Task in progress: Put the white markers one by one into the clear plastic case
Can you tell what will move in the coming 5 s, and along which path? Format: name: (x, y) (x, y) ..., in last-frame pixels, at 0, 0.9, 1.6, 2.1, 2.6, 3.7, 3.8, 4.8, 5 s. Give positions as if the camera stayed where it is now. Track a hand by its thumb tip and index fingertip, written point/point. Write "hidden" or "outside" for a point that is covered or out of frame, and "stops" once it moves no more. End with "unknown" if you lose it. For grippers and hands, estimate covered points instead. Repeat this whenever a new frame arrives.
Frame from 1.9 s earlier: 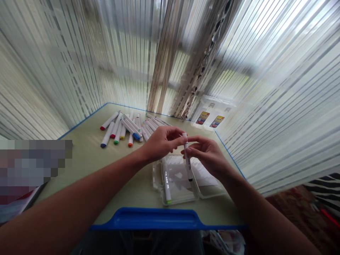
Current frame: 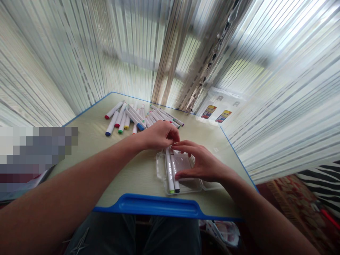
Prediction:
white marker with blue cap: (134, 120) (134, 120) (134, 120) hidden hidden (183, 128) (184, 126) (193, 121) (200, 124)
left hand: (170, 143)/(178, 145) (171, 144)/(180, 145) (156, 117)/(164, 117) (147, 120)/(155, 116) (139, 116)/(140, 108) (184, 132)/(182, 124) (185, 129)/(183, 122) (190, 123)/(190, 116) (197, 133)/(200, 124)
right hand: (175, 182)/(170, 151) (175, 182)/(168, 151) (184, 145)/(183, 143) (184, 144)/(183, 145) (185, 144)/(183, 144) (192, 134)/(189, 130) (193, 132)/(190, 132) (188, 139)/(188, 136) (187, 141)/(185, 138)

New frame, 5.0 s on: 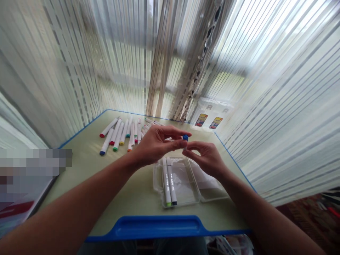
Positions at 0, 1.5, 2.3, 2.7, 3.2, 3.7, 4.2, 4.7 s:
left hand: (190, 146)/(192, 136) (189, 152)/(193, 141) (187, 155)/(192, 142) (187, 156)/(191, 143) (186, 155)/(190, 142) (186, 152)/(189, 141) (186, 153)/(190, 141) (184, 147)/(186, 135)

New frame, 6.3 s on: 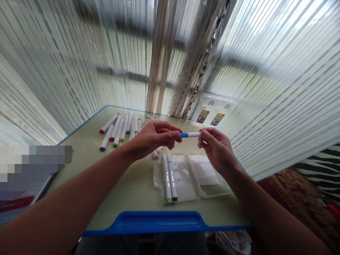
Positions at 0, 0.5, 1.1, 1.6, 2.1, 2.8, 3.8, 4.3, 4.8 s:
white marker with blue cap: (194, 135) (193, 133) (194, 134) (193, 135) (191, 137) (189, 147) (186, 135) (187, 132) (194, 132)
left hand: (182, 137)/(183, 134) (179, 132)/(179, 132) (180, 136)/(180, 132) (181, 138)/(179, 134) (184, 139)/(181, 138) (189, 152)/(189, 149) (171, 126)/(174, 128) (169, 124)/(177, 126) (182, 135)/(188, 129)
right hand: (202, 132)/(201, 133) (201, 132)/(202, 133) (201, 132)/(201, 134) (199, 134)/(199, 135) (196, 136)/(195, 137) (184, 150)/(188, 145) (197, 139)/(190, 134) (204, 135)/(196, 131) (207, 132)/(203, 130)

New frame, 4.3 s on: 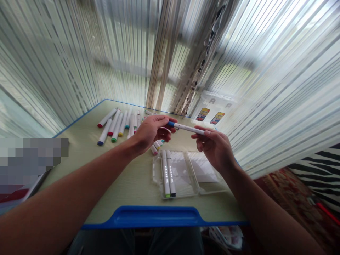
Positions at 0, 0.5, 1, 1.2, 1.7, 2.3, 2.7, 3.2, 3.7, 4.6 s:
white marker with blue cap: (188, 129) (194, 129) (194, 130) (192, 129) (189, 134) (188, 143) (187, 138) (187, 131) stops
left hand: (170, 120)/(177, 123) (183, 132)/(189, 126) (182, 128)/(187, 127) (178, 126)/(182, 126) (181, 134)/(178, 134) (188, 145)/(186, 144) (183, 137)/(183, 137) (173, 124)/(176, 128) (178, 124)/(181, 128) (181, 132)/(182, 132)
right hand: (204, 133)/(196, 128) (207, 129)/(203, 128) (205, 129)/(204, 130) (204, 129)/(202, 130) (197, 133)/(195, 132) (184, 145)/(188, 144) (187, 140)/(189, 140) (200, 133)/(193, 129) (203, 130)/(199, 128) (200, 129)/(197, 131)

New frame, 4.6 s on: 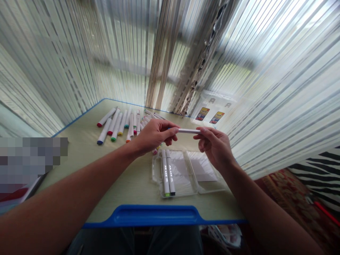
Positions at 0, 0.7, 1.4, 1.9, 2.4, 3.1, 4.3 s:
white marker with blue cap: (189, 131) (186, 140) (189, 132) (187, 136) (189, 141) (193, 131) (191, 142)
left hand: (181, 131)/(181, 132) (190, 143)/(187, 144) (173, 126)/(181, 127) (183, 136)/(184, 136) (191, 145)/(185, 144) (182, 131)/(188, 130) (191, 146)/(184, 142)
right hand: (200, 128)/(197, 130) (186, 143)/(187, 141) (204, 131)/(195, 129) (192, 135)/(190, 135) (186, 144)/(191, 142) (199, 130)/(199, 134) (185, 143)/(192, 143)

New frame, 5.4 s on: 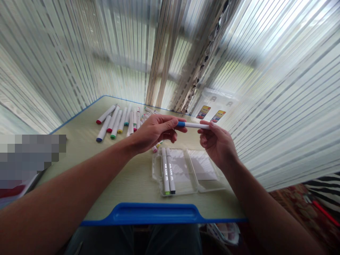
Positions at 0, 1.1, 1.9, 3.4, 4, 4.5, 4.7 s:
white marker with blue cap: (194, 125) (188, 133) (191, 127) (187, 129) (189, 127) (185, 134) (186, 138)
left hand: (181, 123)/(187, 124) (188, 134)/(183, 135) (175, 122)/(182, 123) (177, 126)/(183, 127) (173, 124)/(181, 125) (185, 137)/(184, 135) (189, 140)/(185, 139)
right hand: (209, 122)/(201, 123) (197, 129)/(194, 132) (207, 123)/(200, 126) (198, 129)/(194, 129) (204, 127)/(198, 127) (192, 134)/(192, 134) (186, 140)/(189, 137)

